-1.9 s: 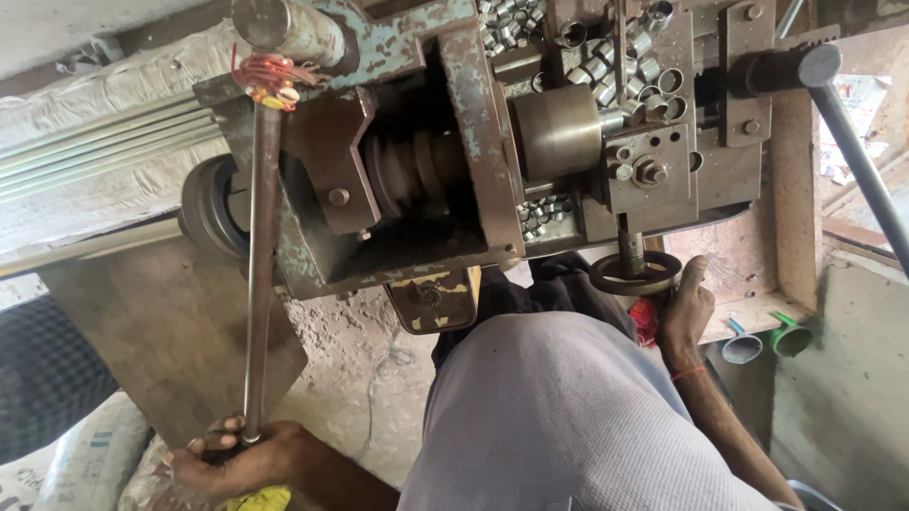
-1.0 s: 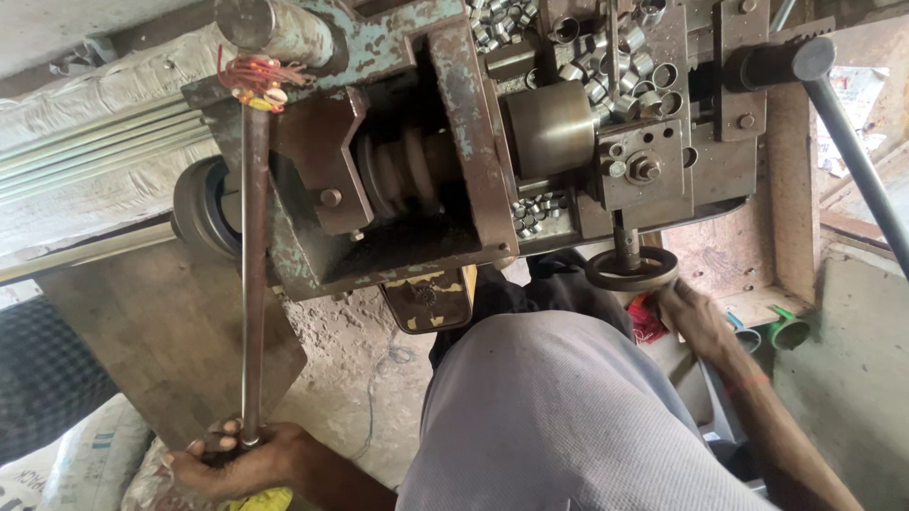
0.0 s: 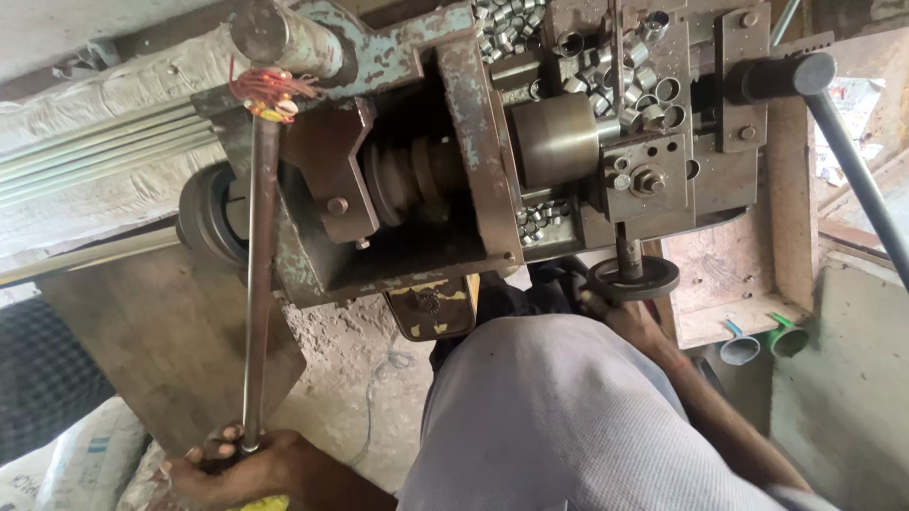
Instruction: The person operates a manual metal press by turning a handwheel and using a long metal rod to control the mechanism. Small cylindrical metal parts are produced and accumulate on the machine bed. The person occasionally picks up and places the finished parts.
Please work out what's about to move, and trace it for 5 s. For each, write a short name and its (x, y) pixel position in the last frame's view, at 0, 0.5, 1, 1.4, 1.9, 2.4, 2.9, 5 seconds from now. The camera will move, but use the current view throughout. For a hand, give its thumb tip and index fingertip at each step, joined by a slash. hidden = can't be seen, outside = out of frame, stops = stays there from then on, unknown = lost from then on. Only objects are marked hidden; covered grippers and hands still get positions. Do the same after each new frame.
left hand: (169, 468)/(192, 460) (167, 466)/(199, 461) (174, 465)/(202, 457) (168, 469)/(195, 461) (167, 469)/(192, 456) (162, 474)/(189, 463) (161, 470)/(193, 462) (221, 451)/(176, 484)
right hand: (600, 291)/(595, 286) (700, 261)/(653, 285) (601, 283)/(598, 293) (626, 309)/(614, 304) (603, 297)/(584, 286) (609, 292)/(598, 302) (697, 262)/(655, 292) (587, 289)/(576, 278)

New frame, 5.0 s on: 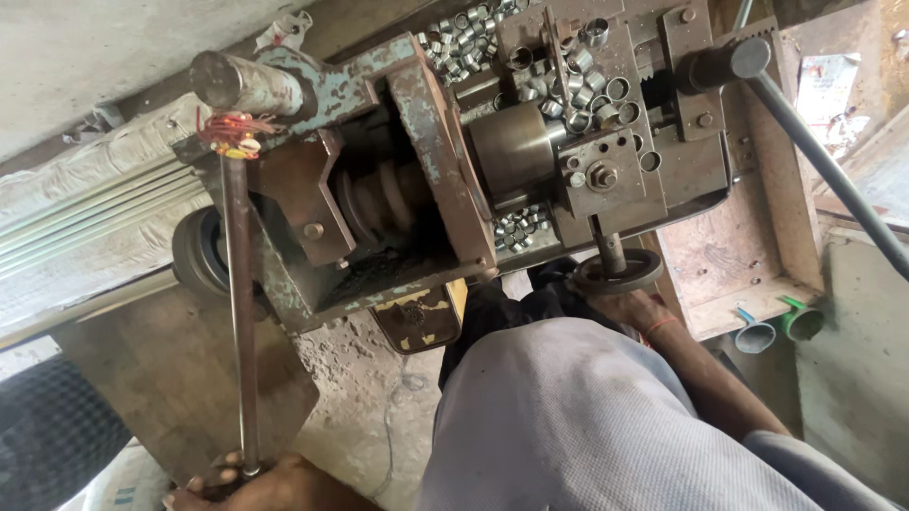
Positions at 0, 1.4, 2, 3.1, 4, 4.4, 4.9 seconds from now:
long steel lever with red thread: (243, 309) (248, 311) (251, 311) (244, 309) (269, 310) (286, 312) (282, 311)
left hand: (217, 467)/(174, 500) (231, 474)/(188, 489) (201, 485)/(184, 472) (180, 500)/(201, 488) (260, 457)/(223, 491) (273, 463)/(239, 475) (260, 466)/(230, 483)
right hand: (578, 290)/(567, 281) (607, 281)/(605, 269) (676, 258)/(641, 296) (641, 284)/(637, 278) (588, 283)/(583, 264) (607, 281)/(608, 262) (578, 305)/(570, 289)

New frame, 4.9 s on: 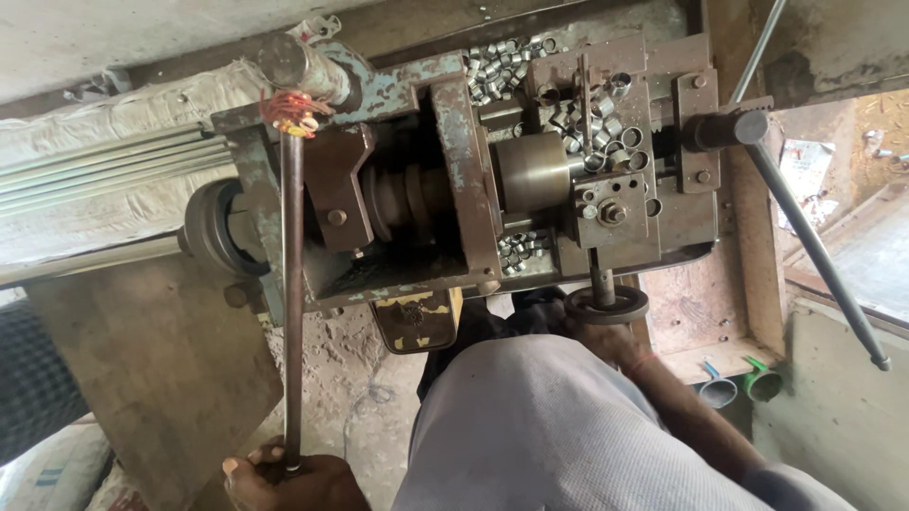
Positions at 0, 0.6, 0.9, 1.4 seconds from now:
long steel lever with red thread: (293, 298) (323, 291) (334, 290) (317, 295)
left hand: (251, 455)/(224, 467) (311, 443)/(322, 429) (350, 443)/(342, 419) (302, 455)/(306, 424)

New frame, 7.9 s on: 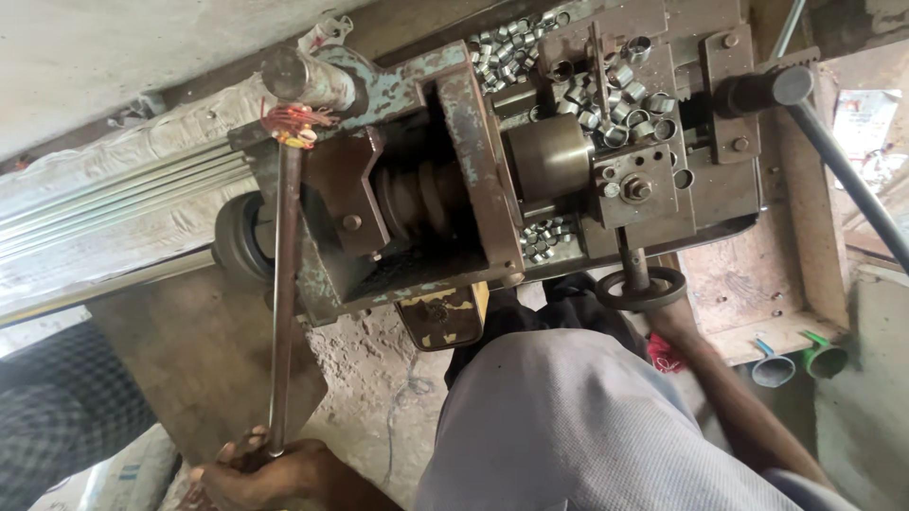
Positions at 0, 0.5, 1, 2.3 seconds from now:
long steel lever with red thread: (283, 301) (306, 308) (322, 308) (339, 283)
left hand: (248, 449)/(214, 475) (280, 464)/(263, 486) (334, 461)/(318, 461) (335, 413)/(365, 416)
right hand: (638, 291)/(632, 295) (634, 293)/(637, 273) (648, 291)/(657, 285) (669, 289)/(656, 263)

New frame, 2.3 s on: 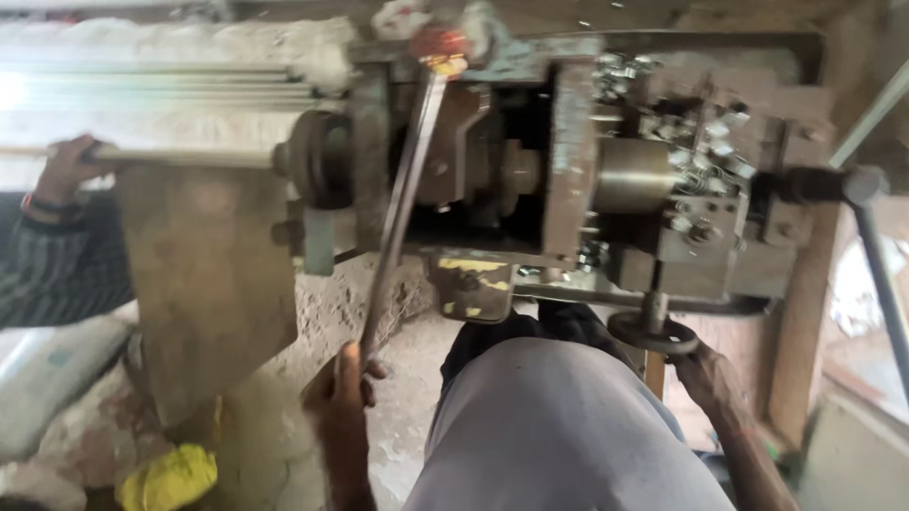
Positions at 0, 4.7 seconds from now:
right hand: (677, 349)/(671, 322) (718, 336)/(675, 370)

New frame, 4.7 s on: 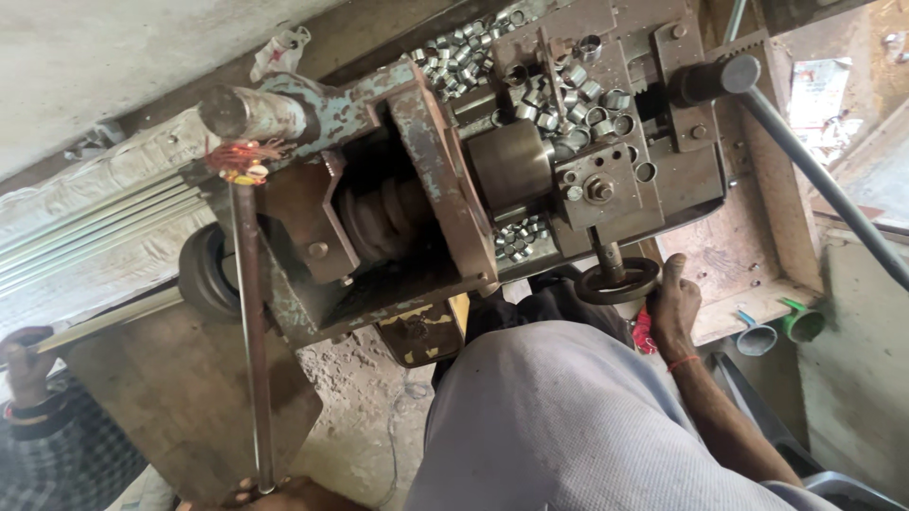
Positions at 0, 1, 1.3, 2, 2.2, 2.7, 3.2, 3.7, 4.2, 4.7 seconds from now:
long steel lever with red thread: hidden (248, 331) (275, 331) (314, 331) (312, 333) (303, 347) (306, 343) (299, 341) (289, 315) (292, 321)
right hand: (682, 257)/(657, 302) (611, 308)/(604, 311) (623, 293)/(612, 286) (575, 298)/(561, 290) (589, 301)/(576, 291) (589, 295)/(572, 287) (588, 294)/(569, 285) (591, 307)/(582, 295) (762, 250)/(768, 244) (834, 200)/(828, 216)

